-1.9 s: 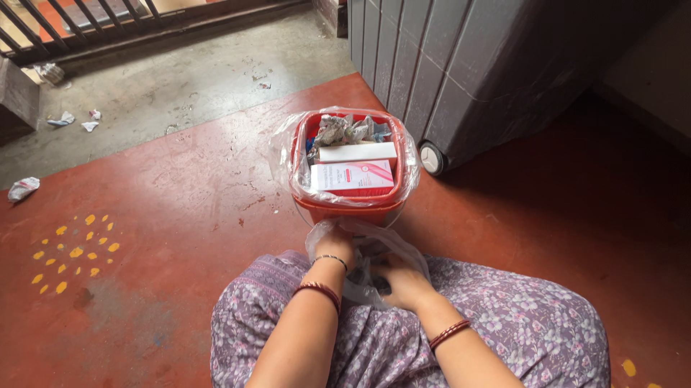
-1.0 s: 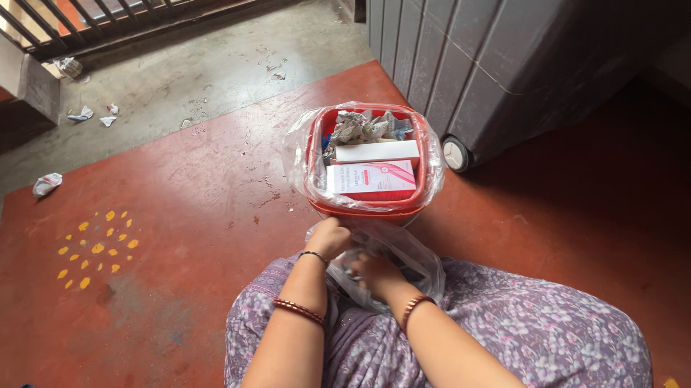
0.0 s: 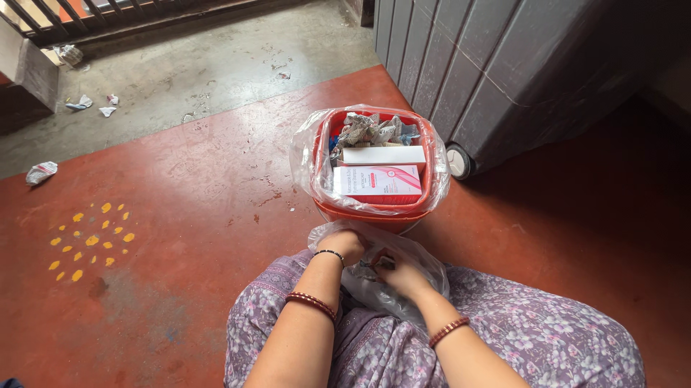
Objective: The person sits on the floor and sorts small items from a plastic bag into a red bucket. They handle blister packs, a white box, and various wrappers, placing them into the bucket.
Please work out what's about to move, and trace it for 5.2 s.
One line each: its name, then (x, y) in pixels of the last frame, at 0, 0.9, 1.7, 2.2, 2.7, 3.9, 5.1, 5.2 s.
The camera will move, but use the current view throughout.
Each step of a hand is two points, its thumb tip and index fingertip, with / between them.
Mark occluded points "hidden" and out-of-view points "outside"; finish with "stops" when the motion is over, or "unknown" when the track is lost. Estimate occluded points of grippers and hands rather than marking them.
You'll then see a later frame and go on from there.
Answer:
crumpled silver blister pack: (384, 262) (391, 201) (388, 190) (383, 198) (379, 202) (387, 196) stops
left hand: (356, 249)/(358, 246) (360, 202)/(364, 191) (367, 204)/(372, 195) (371, 215)/(378, 197) (380, 224)/(373, 203) (369, 307)/(365, 261) (369, 298)/(370, 282) (370, 299)/(371, 285)
right hand: (377, 271)/(375, 263) (415, 203)/(411, 195) (404, 198)/(394, 178) (392, 197)/(398, 188) (383, 225)/(387, 202) (407, 327)/(391, 306) (419, 297)/(405, 271) (416, 296)/(404, 273)

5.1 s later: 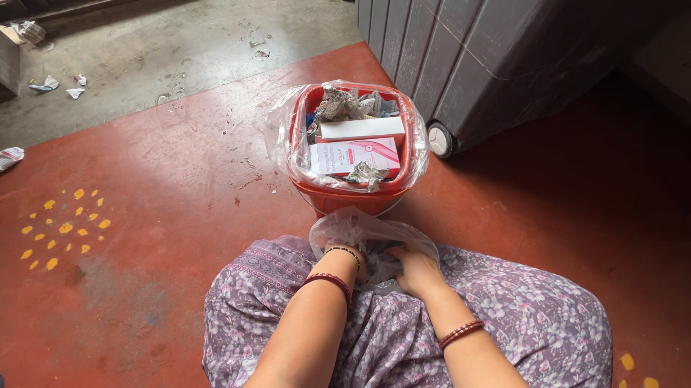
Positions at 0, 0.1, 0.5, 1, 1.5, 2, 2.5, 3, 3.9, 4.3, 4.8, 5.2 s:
crumpled silver blister pack: (367, 176) (367, 176) (367, 176) (367, 176) (367, 176) (355, 131) (387, 150) (376, 156) (383, 159) (378, 162) (372, 165) (372, 165)
small silver blister pack: hidden hidden hidden hidden hidden hidden (355, 169) (351, 169) (345, 169) (338, 164) stops
left hand: (353, 276)/(354, 260) (354, 277)/(355, 263) (354, 273)/(356, 265) (385, 212)/(389, 202) (341, 174)/(337, 140) (337, 177)/(337, 143) (353, 173)/(354, 144) (363, 176)/(359, 173) (351, 178)/(338, 160) (348, 177)/(331, 154) (350, 185)/(348, 156) (375, 260)/(381, 245)
right hand: (401, 274)/(388, 249) (398, 273)/(387, 251) (391, 271)/(387, 248) (410, 248)/(402, 234) (382, 193)/(383, 172) (353, 138)/(351, 123) (368, 172)/(374, 170) (365, 189)/(373, 169) (378, 169)/(385, 147) (357, 166)/(363, 143) (411, 165)/(411, 161) (380, 290)/(377, 272)

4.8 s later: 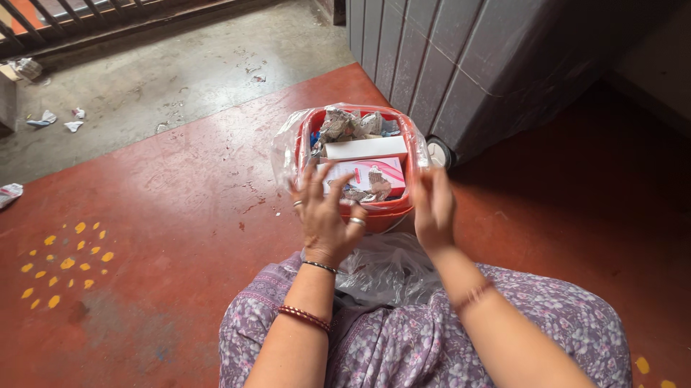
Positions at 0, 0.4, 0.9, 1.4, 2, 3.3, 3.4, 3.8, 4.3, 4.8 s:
pink and white shampoo box: (363, 176) (363, 176) (363, 176) (363, 176) (339, 162) (336, 157) (337, 158) (331, 154) (330, 146) (398, 116)
clear plastic bag: (383, 272) (380, 267) (404, 267) (382, 267) stops
left hand: (358, 206)/(354, 178) (385, 278)/(389, 262) (384, 298)/(385, 276) (354, 195)/(351, 176) (348, 185)/(322, 147) (329, 187)/(315, 145) (326, 184)/(317, 149) (312, 169)/(312, 144) (319, 157)/(312, 130) (378, 193)/(374, 195)
right hand: (416, 183)/(415, 179) (391, 308)/(386, 290) (418, 313)/(420, 278) (397, 186)/(402, 170) (365, 169)/(367, 150) (366, 180)/(365, 152) (366, 179)/(369, 149) (358, 179)/(370, 144) (356, 172)/(364, 139) (398, 148)/(420, 128)

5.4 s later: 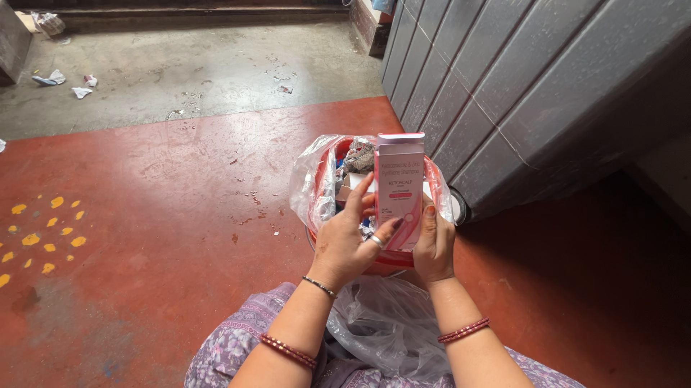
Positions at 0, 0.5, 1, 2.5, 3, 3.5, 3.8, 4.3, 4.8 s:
pink and white shampoo box: (399, 194) (349, 177) (351, 182) (347, 175) (313, 166) (353, 168) (362, 175) (359, 167) (322, 152)
plain white box: (362, 186) (362, 186) (379, 198) (365, 186) (403, 167) (362, 169) (387, 174) (376, 183) (294, 176)
left hand: (391, 222)/(368, 173) (336, 195)/(322, 161) (332, 208)/(322, 162) (325, 200)/(322, 156) (296, 192)/(297, 160) (341, 197)/(320, 161) (353, 200)/(322, 158) (367, 206)/(364, 176) (307, 190)/(297, 163)
right hand: (434, 206)/(413, 189) (399, 212)/(419, 176) (390, 220)/(404, 181) (432, 210)/(442, 186) (452, 193)/(441, 183) (422, 201)/(428, 179) (408, 211)/(420, 181) (404, 217)/(412, 192) (419, 205)/(418, 191)

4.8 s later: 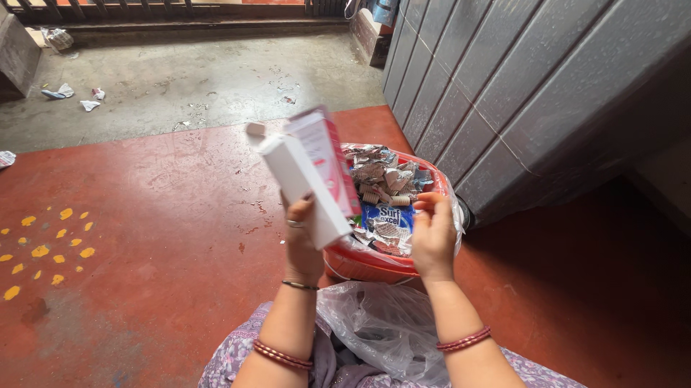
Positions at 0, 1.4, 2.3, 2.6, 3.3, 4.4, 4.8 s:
pink and white shampoo box: (326, 162) (335, 157) (384, 193) (348, 172) (308, 160) (355, 174) (365, 183)
plain white box: (303, 189) (323, 190) (346, 210) (318, 195) (282, 191) (341, 206) (347, 218)
blue detergent sachet: (387, 220) (429, 227) (420, 182) (386, 163) (346, 150) (402, 167) (415, 169)
red toothbrush: hidden hidden hidden hidden (387, 231) (402, 190) (392, 173)
left hand: (312, 199)/(302, 172) (340, 210)/(303, 162) (342, 226)/(359, 195) (312, 205)/(332, 189) (281, 199)/(296, 173) (343, 217)/(355, 194) (347, 223)/(365, 198)
right hand: (423, 212)/(421, 199) (456, 233)/(483, 208) (432, 202)/(452, 181) (408, 214)/(406, 201) (390, 237)/(391, 227) (405, 217)/(420, 209) (394, 234)/(411, 206)

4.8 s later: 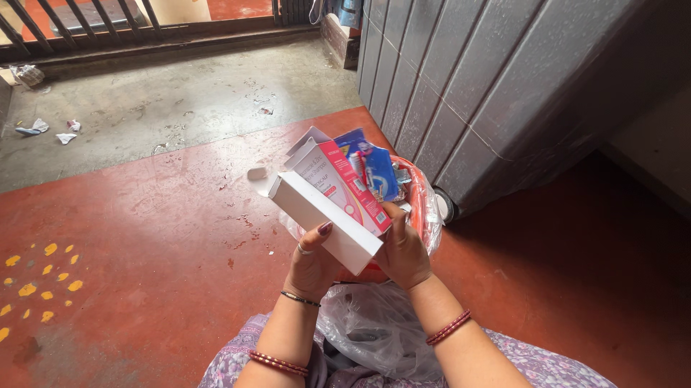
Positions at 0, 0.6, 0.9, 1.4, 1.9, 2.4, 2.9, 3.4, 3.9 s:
pink and white shampoo box: (338, 185) (276, 175) (269, 170) (265, 176) (276, 176) (282, 176) (287, 178) (307, 181) (303, 181)
plain white box: (324, 222) (261, 213) (259, 209) (255, 212) (262, 212) (268, 212) (270, 214) (287, 216) (282, 213)
blue detergent sachet: (370, 167) (309, 150) (298, 150) (296, 152) (305, 154) (314, 157) (320, 157) (347, 164) (340, 166)
red toothbrush: (364, 172) (291, 147) (288, 152) (286, 156) (297, 158) (305, 158) (308, 159) (335, 165) (331, 168)
pink and green wrapper: hidden (360, 228) (360, 228) (357, 229) (365, 217) (386, 215) (388, 225) (372, 220) (356, 242)
left hand: (323, 227)/(341, 200) (251, 222)/(265, 179) (258, 209)/(268, 180) (250, 210)/(261, 180) (257, 211)/(270, 181) (262, 213)/(277, 184) (259, 221)/(281, 180) (275, 222)/(302, 187) (272, 218)/(296, 186)
right hand: (375, 232)/(387, 202) (406, 214)/(406, 195) (381, 227)/(371, 222) (360, 251)/(371, 244) (377, 234)/(385, 225) (401, 220)/(392, 215) (413, 230)/(402, 226) (396, 227)/(387, 222) (368, 246)/(375, 235)

